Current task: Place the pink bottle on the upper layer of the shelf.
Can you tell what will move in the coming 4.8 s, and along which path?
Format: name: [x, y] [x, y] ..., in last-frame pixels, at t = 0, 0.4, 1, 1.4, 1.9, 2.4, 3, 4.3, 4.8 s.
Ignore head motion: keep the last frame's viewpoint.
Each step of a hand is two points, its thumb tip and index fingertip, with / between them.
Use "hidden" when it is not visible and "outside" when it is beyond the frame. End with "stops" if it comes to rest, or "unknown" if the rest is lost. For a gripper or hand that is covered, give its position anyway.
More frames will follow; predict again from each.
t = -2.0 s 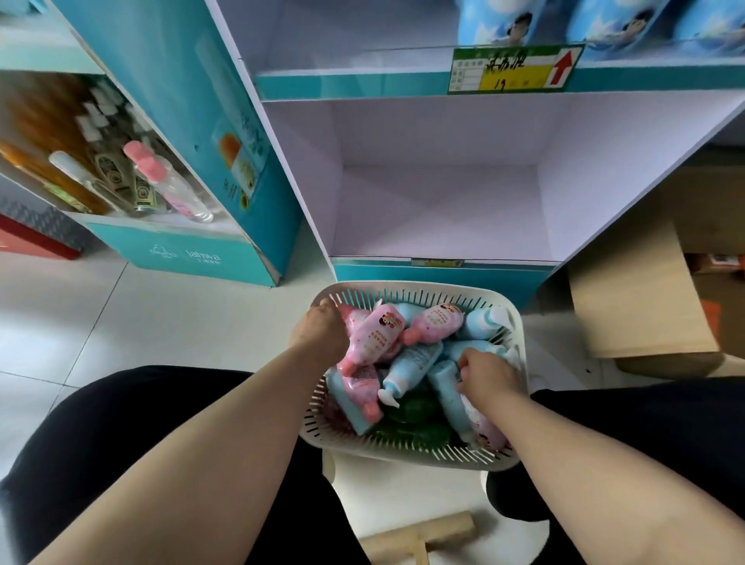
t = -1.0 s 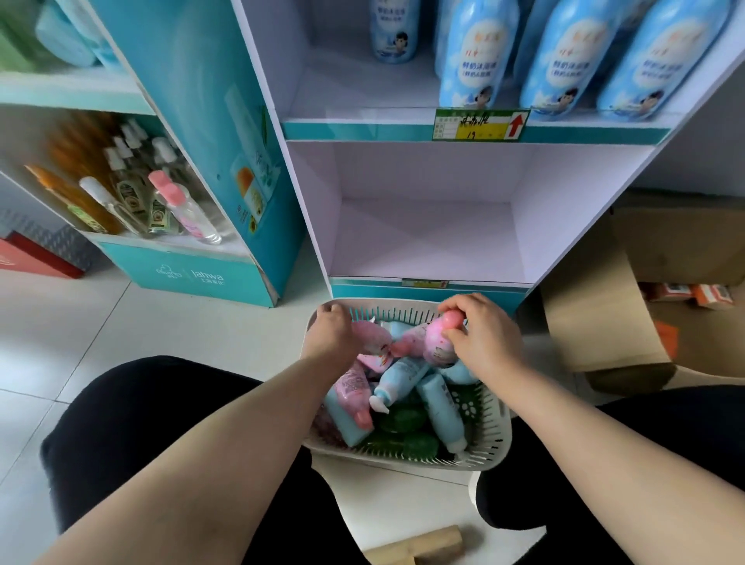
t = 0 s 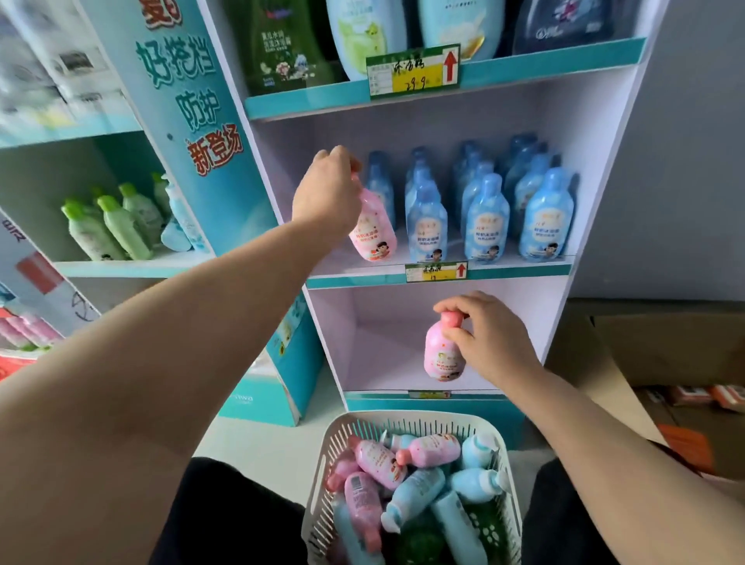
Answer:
pink bottle: [370, 225] [376, 234] [381, 217] [380, 208] [376, 194] stops
pink bottle: [443, 348] [450, 342] [433, 350] [437, 344] [431, 336] [397, 251] [374, 232] stops
left hand: [348, 172]/[352, 159] [369, 197]/[363, 179] [393, 238]/[362, 215] [391, 231]/[356, 208] [412, 331]/[409, 301] [399, 251]/[381, 226] [368, 224]/[360, 215] [353, 436]/[364, 426] [346, 460]/[347, 448]
right hand: [452, 328]/[438, 309] [452, 315]/[442, 299] [433, 319]/[424, 307] [439, 317]/[430, 300] [435, 303]/[429, 285] [423, 236]/[431, 202] [453, 309]/[450, 265] [466, 444]/[456, 429] [409, 456]/[390, 446]

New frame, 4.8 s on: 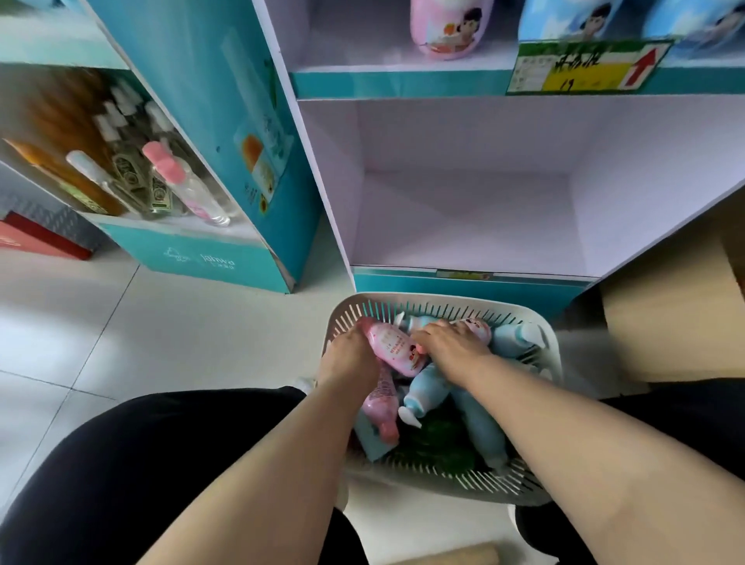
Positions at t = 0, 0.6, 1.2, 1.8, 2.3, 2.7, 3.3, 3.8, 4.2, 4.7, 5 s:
pink bottle: [393, 346] [399, 350] [412, 344] [404, 199] outside outside outside outside outside outside outside
pink bottle: [468, 333] [471, 335] [473, 351] [498, 280] [503, 219] [507, 201] [495, 217] [515, 230] [512, 226] [466, 218] [468, 194]
left hand: [360, 356]/[359, 339] [381, 323]/[360, 322] [397, 309]/[401, 307] [376, 104]/[392, 55] outside outside outside outside outside outside [430, 180]/[429, 104]
right hand: [436, 350]/[411, 335] [474, 323]/[474, 299] [478, 348]/[474, 338] [538, 232]/[531, 205] [561, 143]/[537, 120] [542, 172]/[531, 116] [524, 196]/[510, 131] [543, 198]/[516, 152] [536, 200]/[510, 148] [490, 153]/[476, 120] [503, 80]/[492, 54]

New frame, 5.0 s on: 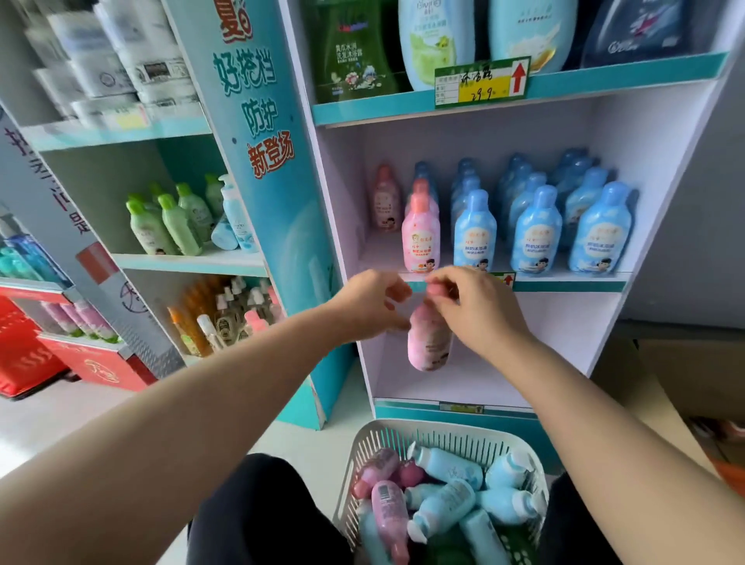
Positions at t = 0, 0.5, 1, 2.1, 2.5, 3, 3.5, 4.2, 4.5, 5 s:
pink bottle: [428, 333] [401, 254] [382, 241] [385, 231] [386, 225] [388, 210] stops
pink bottle: [390, 516] [390, 516] [390, 516] [390, 516] [390, 516] [390, 516] [390, 516] [387, 500] [384, 504] [442, 469]
left hand: [409, 326]/[408, 297] [397, 248]/[385, 233] [376, 236]/[370, 224] [384, 202]/[386, 171] [389, 196]/[386, 172] [378, 220]/[390, 176] [386, 401]/[398, 370] [365, 416]/[370, 402] [357, 425]/[361, 410] [359, 474]/[365, 463]
right hand: [430, 291]/[427, 282] [444, 263]/[450, 238] [475, 299]/[474, 267] [473, 282]/[474, 279] [462, 282]/[472, 284] [460, 288]/[472, 275] [458, 370]/[449, 353] [396, 555]/[389, 557] [389, 550]/[376, 538] [432, 464]/[444, 452]

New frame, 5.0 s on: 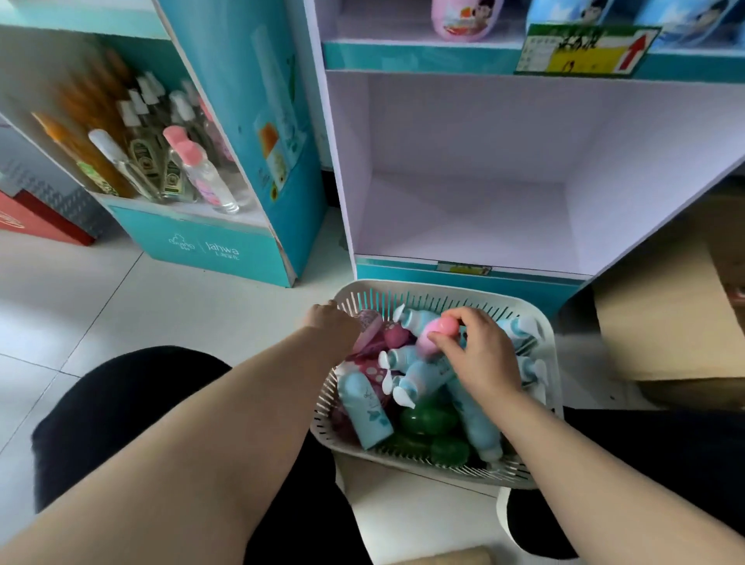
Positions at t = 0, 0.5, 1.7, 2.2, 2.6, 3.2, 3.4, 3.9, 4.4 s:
pink bottle: [365, 331] [370, 325] outside outside outside outside outside outside outside
pink bottle: [436, 335] [441, 341] [521, 143] [496, 163] [486, 176] [493, 180] [501, 175] [503, 152] outside
left hand: [339, 341]/[345, 328] [360, 347]/[365, 323] outside outside outside outside outside [537, 154]/[513, 70] outside
right hand: [431, 334]/[446, 321] [445, 345]/[465, 332] [598, 23]/outside [536, 70]/[557, 33] [499, 101]/[518, 59] [500, 113]/[521, 77] [516, 102]/[533, 68] [546, 52]/[567, 28] [605, 83]/[624, 14]

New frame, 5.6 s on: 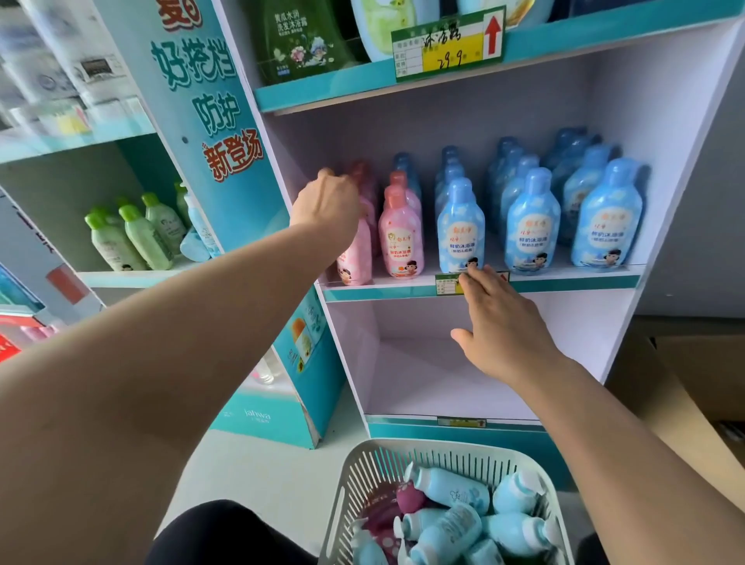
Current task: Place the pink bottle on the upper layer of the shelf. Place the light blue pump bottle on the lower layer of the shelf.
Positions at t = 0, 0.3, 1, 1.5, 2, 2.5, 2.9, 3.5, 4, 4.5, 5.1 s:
light blue pump bottle: [520, 532] [520, 532] [520, 532] [520, 532] [520, 532] [520, 532] [520, 532] [508, 531] [509, 529] [532, 556] [503, 416]
light blue pump bottle: [447, 535] [447, 535] [447, 535] [447, 535] [447, 535] [447, 535] [447, 535] [447, 535] [444, 538] [447, 535] [429, 435]
left hand: [356, 199]/[346, 190] [339, 200]/[340, 194] [344, 193]/[340, 183] [330, 202]/[340, 204] [340, 200]/[349, 184] [389, 469]/[396, 453] [418, 494]/[424, 489] [435, 503]/[433, 494] [416, 551]/[419, 519] [420, 562]/[431, 521] [422, 391]/[420, 391]
right hand: [449, 325]/[463, 266] [449, 329]/[463, 268] [447, 329]/[463, 269] [447, 331]/[463, 270] [452, 333]/[464, 274] [493, 456]/[484, 418] [546, 523]/[527, 497] [544, 531]/[537, 524] [509, 525]/[509, 508] [543, 522]/[527, 521] [519, 388]/[498, 379]

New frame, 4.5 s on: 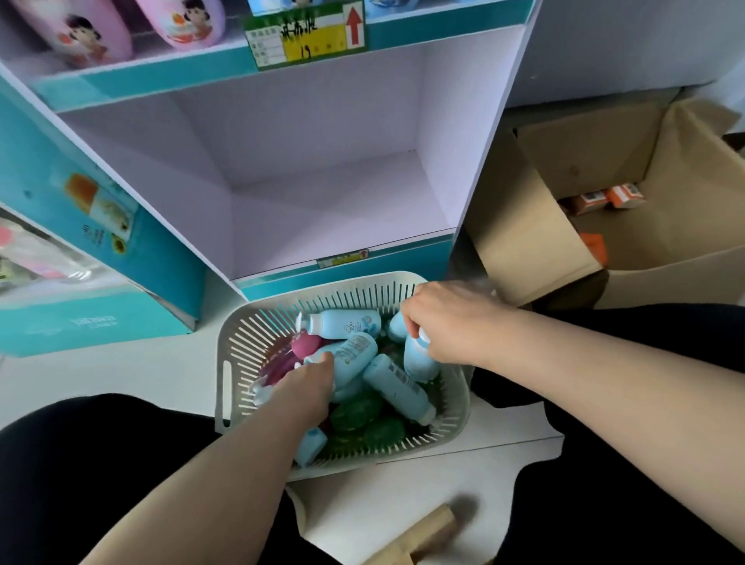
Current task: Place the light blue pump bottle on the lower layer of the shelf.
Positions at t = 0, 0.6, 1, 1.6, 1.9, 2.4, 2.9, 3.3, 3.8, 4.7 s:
light blue pump bottle: [420, 356] [381, 234] [365, 186] [381, 182] [385, 178] [389, 171] [389, 171] [389, 169] [402, 133] [414, 128]
light blue pump bottle: [347, 360] [308, 280] [296, 224] [327, 227] [318, 224] [320, 218] [383, 209] [417, 204] [414, 204] [402, 197]
left hand: [322, 394]/[327, 357] [281, 231]/[282, 232] [270, 169]/[260, 160] [319, 192]/[314, 171] [335, 233]/[299, 207] [339, 227]/[308, 209] [395, 222]/[379, 202] [399, 195]/[380, 172] [405, 155]/[387, 146] [410, 213]/[398, 180]
right hand: [428, 326]/[414, 329] [395, 197]/[371, 193] [386, 155]/[360, 142] [374, 167]/[396, 122] [366, 205]/[397, 180] [386, 230]/[400, 198] [380, 224]/[401, 193] [404, 217]/[431, 194] [404, 214]/[425, 188] [406, 227]/[420, 203]

